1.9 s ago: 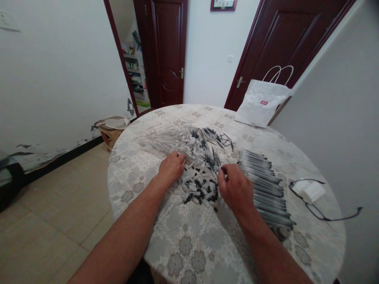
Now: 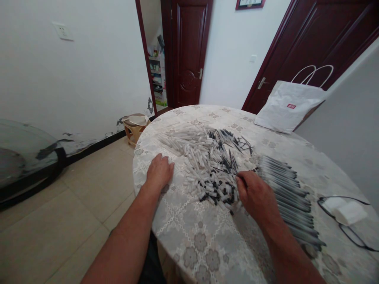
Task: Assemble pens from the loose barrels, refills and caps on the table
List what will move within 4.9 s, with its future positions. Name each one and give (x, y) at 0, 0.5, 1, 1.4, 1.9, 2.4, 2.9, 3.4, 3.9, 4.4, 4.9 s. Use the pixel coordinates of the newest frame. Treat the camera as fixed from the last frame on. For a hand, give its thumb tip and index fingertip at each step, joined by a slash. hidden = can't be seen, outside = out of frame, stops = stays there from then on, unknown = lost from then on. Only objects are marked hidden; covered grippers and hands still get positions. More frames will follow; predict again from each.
translucent pen barrel: hidden hidden hidden hidden (189, 163) (183, 152) (187, 155) (188, 155) (204, 169) (210, 178) (186, 158)
thin black ink refill: (224, 171) (221, 168) (217, 174) (223, 176) (233, 170) (220, 170) (219, 170) (221, 170) (212, 178) (212, 180) hidden
left hand: (172, 163)/(168, 162) (183, 167)/(189, 160) (193, 170)/(195, 166) (197, 176)/(200, 175) (196, 166)/(197, 164) (177, 149)/(179, 150) (181, 150)/(182, 152) (180, 149)/(180, 151) (206, 166)/(206, 168) (213, 175)/(213, 177) (183, 153)/(185, 156)
right hand: (238, 179)/(238, 179) (233, 175)/(233, 176) (229, 180)/(227, 180) (238, 183)/(237, 185) (246, 175)/(244, 177) (236, 181)/(236, 187) (237, 182)/(236, 187) (238, 182)/(238, 188) (224, 189)/(225, 194) (223, 192)/(227, 199) (233, 187)/(229, 186)

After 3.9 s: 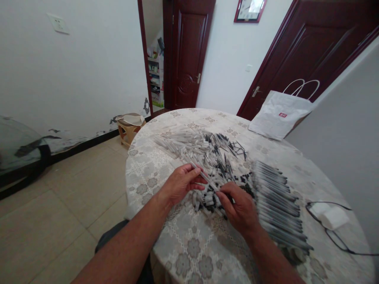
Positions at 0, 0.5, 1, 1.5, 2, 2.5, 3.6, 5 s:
translucent pen barrel: (200, 173) (206, 181) (182, 161) (188, 163) (194, 169) (202, 174) stops
left hand: (202, 170)/(202, 172) (210, 178)/(209, 181) (180, 156)/(181, 159) (194, 163)/(190, 164) (202, 168)/(198, 169) (209, 177)/(205, 174) (210, 177)/(206, 175) (211, 180)/(207, 179)
right hand: (219, 193)/(220, 198) (219, 196)/(222, 203) (228, 191)/(224, 190) (222, 194)/(222, 195) (224, 186)/(220, 184) (218, 184)/(220, 182) (218, 186)/(219, 183) (218, 189)/(219, 187)

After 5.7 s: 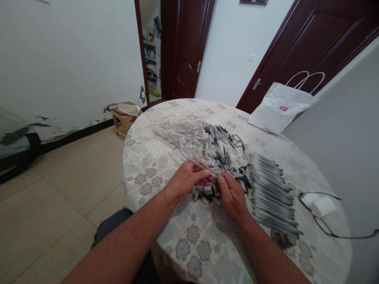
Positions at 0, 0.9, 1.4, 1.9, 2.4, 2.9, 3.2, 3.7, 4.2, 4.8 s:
translucent pen barrel: (203, 168) (203, 167) (201, 169) (207, 167) (207, 168) (202, 168) (203, 166) (204, 168) (206, 170) (234, 186)
translucent pen cap: hidden hidden hidden hidden (191, 167) (186, 152) (189, 153) (192, 156) (195, 159) (225, 180)
left hand: (212, 172)/(208, 171) (212, 173)/(209, 172) (211, 175)/(211, 176) (187, 183)/(192, 178) (193, 169)/(195, 169) (186, 152)/(182, 148) (191, 154)/(190, 150) (195, 156)/(193, 154) (196, 158)/(194, 156) (206, 165)/(203, 165)
right hand: (220, 178)/(219, 190) (220, 178)/(218, 190) (215, 181)/(213, 178) (220, 179)/(220, 175) (220, 179)/(219, 176) (214, 184)/(213, 181) (216, 182)/(214, 180) (217, 183)/(214, 181) (218, 177)/(219, 183) (250, 196)/(248, 196)

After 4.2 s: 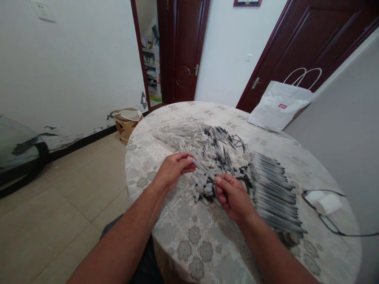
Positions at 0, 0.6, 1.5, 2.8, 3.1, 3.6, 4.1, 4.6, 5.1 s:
translucent pen barrel: (205, 170) (233, 186) (275, 220) hidden hidden hidden hidden hidden hidden
translucent pen cap: (193, 161) (224, 180) (263, 217) hidden hidden hidden hidden hidden hidden
translucent pen barrel: hidden hidden hidden hidden hidden (182, 154) (175, 150) (180, 153) (195, 163)
thin black ink refill: hidden hidden hidden hidden hidden (219, 162) (204, 163) (204, 164) (201, 167)
left hand: (194, 159)/(193, 158) (204, 165)/(201, 166) (197, 165)/(195, 164) (191, 171)/(195, 170) (189, 167)/(195, 165) (192, 157)/(183, 150) (177, 147)/(172, 149) (183, 150)/(179, 151) (203, 164)/(199, 165)
right hand: (216, 177)/(218, 183) (250, 195)/(247, 195) (298, 225)/(286, 224) (227, 172)/(229, 172) (223, 171)/(227, 170) (227, 171)/(228, 173) (219, 172)/(218, 172) (218, 172)/(217, 173) (212, 177)/(212, 180)

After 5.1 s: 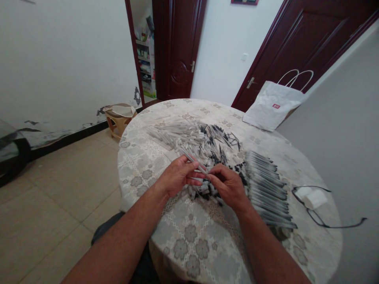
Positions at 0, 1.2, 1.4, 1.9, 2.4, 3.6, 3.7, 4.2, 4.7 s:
translucent pen barrel: (192, 161) (178, 153) (179, 153) (186, 157) (192, 161) stops
left hand: (200, 163)/(196, 164) (179, 147)/(176, 152) (181, 148)/(178, 152) (190, 154)/(186, 156) (197, 159)/(194, 160) (199, 160)/(194, 160) (199, 160)/(194, 161) stops
right hand: (209, 176)/(209, 178) (218, 179)/(214, 178) (214, 176)/(211, 176) (214, 170)/(215, 169) (208, 172)/(207, 172) (208, 172)/(208, 169) stops

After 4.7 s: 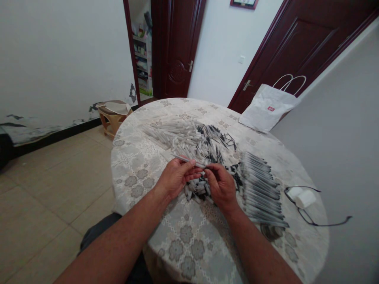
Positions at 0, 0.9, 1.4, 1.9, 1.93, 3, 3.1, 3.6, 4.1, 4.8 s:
translucent pen barrel: (191, 163) (191, 162) (190, 163) (190, 162) (190, 162) (190, 162) (190, 162) (193, 161) (200, 159) (198, 162)
left hand: (197, 161)/(193, 163) (199, 164)/(194, 164) (198, 164)/(193, 165) (198, 163)/(192, 164) (198, 163)/(192, 164) (201, 166)/(195, 166) (201, 166)/(195, 167) (190, 163)/(188, 165) (187, 183)/(187, 176) (181, 157)/(181, 154)
right hand: (207, 172)/(206, 168) (212, 171)/(207, 176) (211, 172)/(207, 175) (209, 173)/(206, 173) (208, 173)/(206, 172) (209, 172)/(206, 179) (209, 171)/(207, 182) (210, 171)/(208, 168) (217, 168)/(215, 165) (215, 170)/(214, 167)

